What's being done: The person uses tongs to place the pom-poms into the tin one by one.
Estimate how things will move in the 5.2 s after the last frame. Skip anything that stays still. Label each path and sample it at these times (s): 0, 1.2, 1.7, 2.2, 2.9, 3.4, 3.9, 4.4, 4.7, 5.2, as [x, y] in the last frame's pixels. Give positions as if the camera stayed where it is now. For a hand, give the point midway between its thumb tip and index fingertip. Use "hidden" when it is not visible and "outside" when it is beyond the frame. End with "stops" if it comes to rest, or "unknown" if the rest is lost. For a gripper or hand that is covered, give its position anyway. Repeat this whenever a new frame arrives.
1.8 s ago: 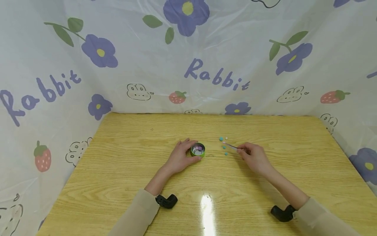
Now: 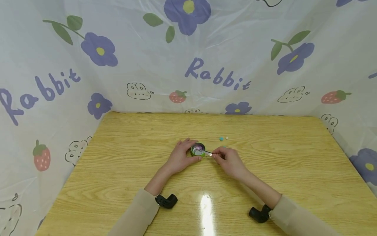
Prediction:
metal tweezers: [209, 153] [213, 151] [231, 144] [232, 141] [232, 142] [231, 143] [232, 144] [229, 144] [226, 145] [221, 145]
large turquoise pom-pom: [221, 139] [221, 139] [221, 139] [221, 139] [221, 139] [221, 139] [221, 140] [219, 139] [216, 141] [210, 140]
right hand: [207, 154] [211, 152] [226, 146] [229, 143] [228, 144] [228, 145] [228, 145] [226, 146] [223, 147] [219, 148]

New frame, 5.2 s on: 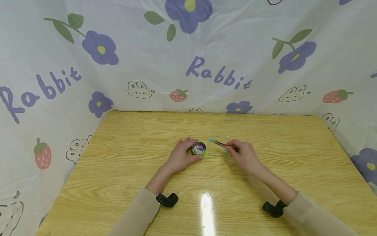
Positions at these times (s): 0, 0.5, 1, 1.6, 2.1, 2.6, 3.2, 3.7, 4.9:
metal tweezers: [221, 144] [217, 148] [215, 149] [214, 149] [214, 149] [215, 150] [225, 149] [237, 141] [238, 141]
large turquoise pom-pom: [211, 140] [205, 143] [202, 145] [202, 144] [195, 148] stops
right hand: [220, 147] [215, 150] [212, 152] [211, 151] [211, 152] [213, 152] [223, 151] [233, 144] [235, 144]

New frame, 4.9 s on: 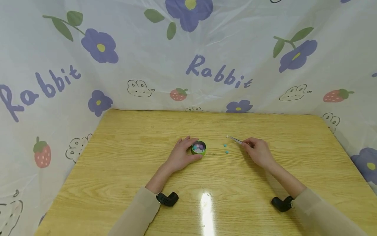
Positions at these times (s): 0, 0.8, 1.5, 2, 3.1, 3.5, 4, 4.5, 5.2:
metal tweezers: [238, 140] [237, 141] [236, 142] [229, 142] [218, 148] [215, 149] [214, 147] [214, 147] [221, 147]
small white pom-pom: [228, 136] [227, 136] [227, 137] [220, 137] [208, 144] [204, 144] [202, 143] [199, 148] hidden
right hand: [235, 143] [234, 143] [233, 144] [227, 144] [216, 150] [214, 151] [212, 150] [212, 150] [217, 150]

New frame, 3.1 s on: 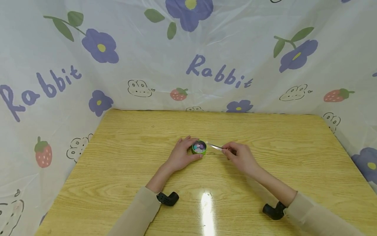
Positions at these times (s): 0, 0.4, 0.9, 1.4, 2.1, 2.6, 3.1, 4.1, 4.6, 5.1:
metal tweezers: [218, 148] [215, 149] [214, 147] [214, 147] [221, 147] [227, 148] [236, 148] stops
small white pom-pom: [209, 144] [204, 144] [202, 142] [199, 148] hidden hidden hidden hidden hidden hidden
right hand: [216, 149] [214, 151] [212, 150] [212, 150] [218, 150] [224, 151] [233, 152] stops

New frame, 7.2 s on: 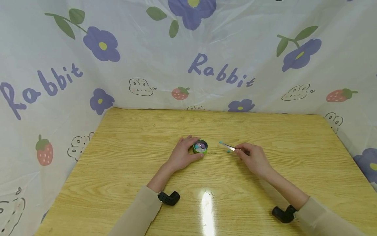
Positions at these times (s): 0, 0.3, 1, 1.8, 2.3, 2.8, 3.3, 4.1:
metal tweezers: [231, 147] [227, 148] [221, 148] [214, 147] [215, 147] [215, 146] [224, 149] [239, 150]
small turquoise pom-pom: [220, 142] [217, 143] [211, 143] [202, 142] [203, 142] [199, 147] [199, 147] hidden
right hand: [228, 149] [225, 150] [220, 150] [211, 150] [212, 149] [212, 149] [221, 151] [236, 153]

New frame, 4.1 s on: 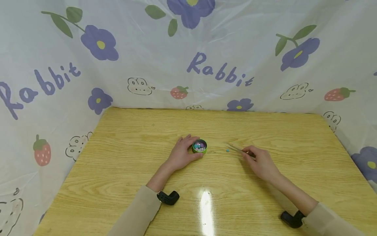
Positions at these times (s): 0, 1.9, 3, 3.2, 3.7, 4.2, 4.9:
metal tweezers: [238, 149] [238, 155] [227, 146] [222, 146] [215, 145] stops
small turquoise pom-pom: [227, 150] [228, 151] [216, 142] [212, 142] [204, 141] [201, 141] [199, 147]
right hand: [235, 152] [236, 157] [224, 149] [220, 148] [212, 148] stops

